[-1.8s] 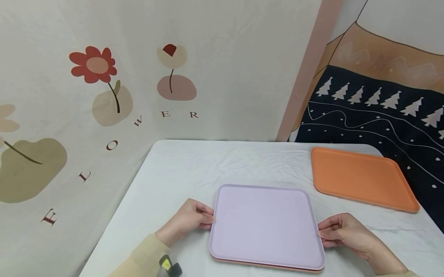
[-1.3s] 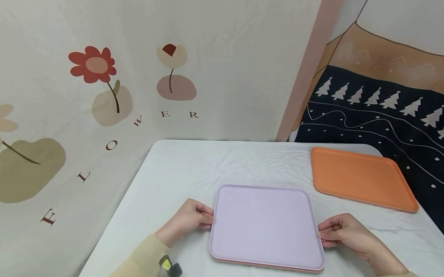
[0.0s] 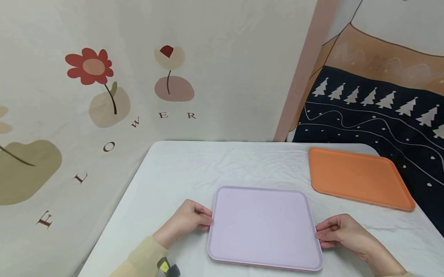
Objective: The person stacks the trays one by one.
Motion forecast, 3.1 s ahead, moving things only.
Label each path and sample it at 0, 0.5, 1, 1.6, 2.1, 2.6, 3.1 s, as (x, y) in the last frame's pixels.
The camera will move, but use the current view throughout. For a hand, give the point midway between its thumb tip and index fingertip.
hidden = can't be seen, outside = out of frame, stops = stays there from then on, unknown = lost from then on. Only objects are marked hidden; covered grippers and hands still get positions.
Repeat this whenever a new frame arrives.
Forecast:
left hand: (207, 221) (206, 218) (209, 213) (222, 206) (237, 198) (257, 186) (275, 174)
right hand: (312, 236) (314, 234) (316, 230) (321, 222) (329, 213) (346, 194) (363, 183)

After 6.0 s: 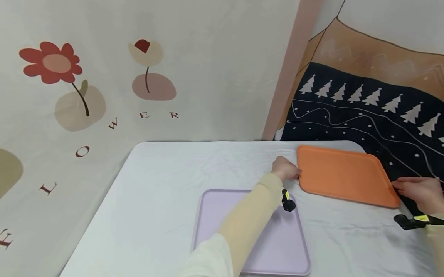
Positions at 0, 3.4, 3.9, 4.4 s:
orange tray: (344, 175) (291, 170) (278, 175) (266, 182)
left hand: (294, 172) (238, 166) (223, 173) (210, 184)

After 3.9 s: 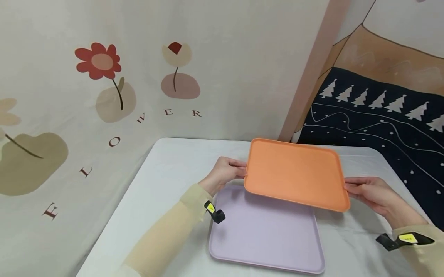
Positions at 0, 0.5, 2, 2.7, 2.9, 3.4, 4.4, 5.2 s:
orange tray: (296, 174) (284, 180) (269, 218) (269, 225) stops
left hand: (241, 170) (228, 179) (209, 220) (208, 226) stops
right hand: (335, 186) (326, 193) (315, 226) (315, 234) stops

